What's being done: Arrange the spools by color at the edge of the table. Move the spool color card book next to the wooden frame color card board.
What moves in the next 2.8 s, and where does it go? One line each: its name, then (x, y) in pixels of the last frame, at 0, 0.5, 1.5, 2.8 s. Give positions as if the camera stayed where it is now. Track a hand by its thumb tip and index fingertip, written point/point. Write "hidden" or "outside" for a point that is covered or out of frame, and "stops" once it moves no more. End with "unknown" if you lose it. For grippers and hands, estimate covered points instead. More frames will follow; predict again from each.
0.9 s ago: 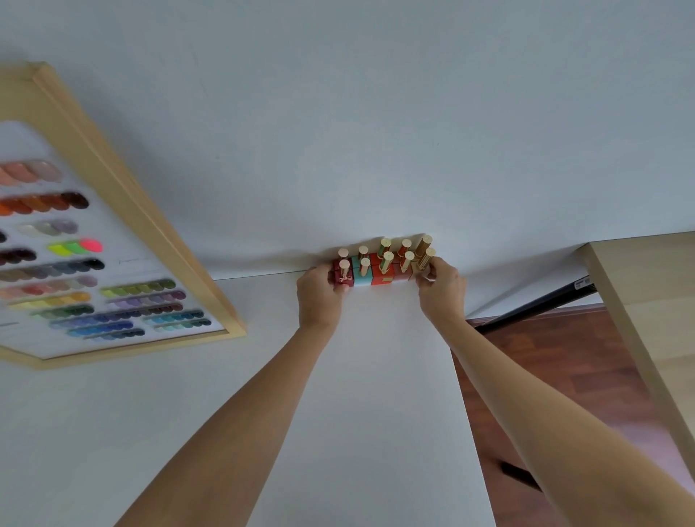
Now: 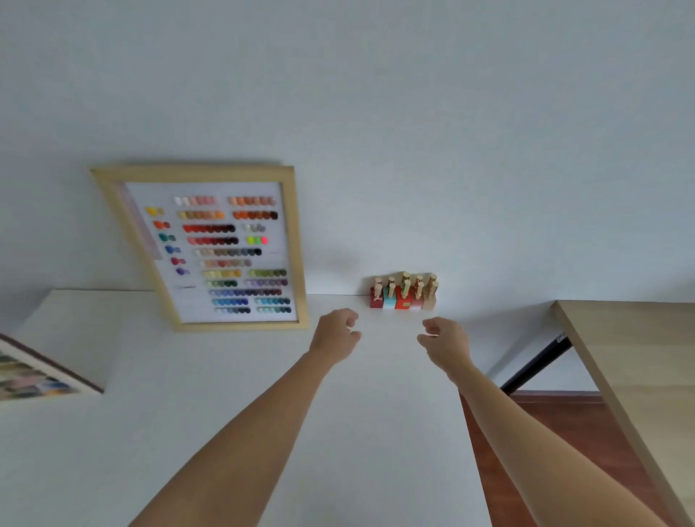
open color swatch book with dark red cover: (27, 375) (27, 375) (43, 369) (141, 299)
left hand: (356, 332)/(354, 317) (144, 382)/(148, 362) outside outside
right hand: (424, 338)/(426, 323) (249, 362)/(253, 348) outside (88, 239)/(92, 237)

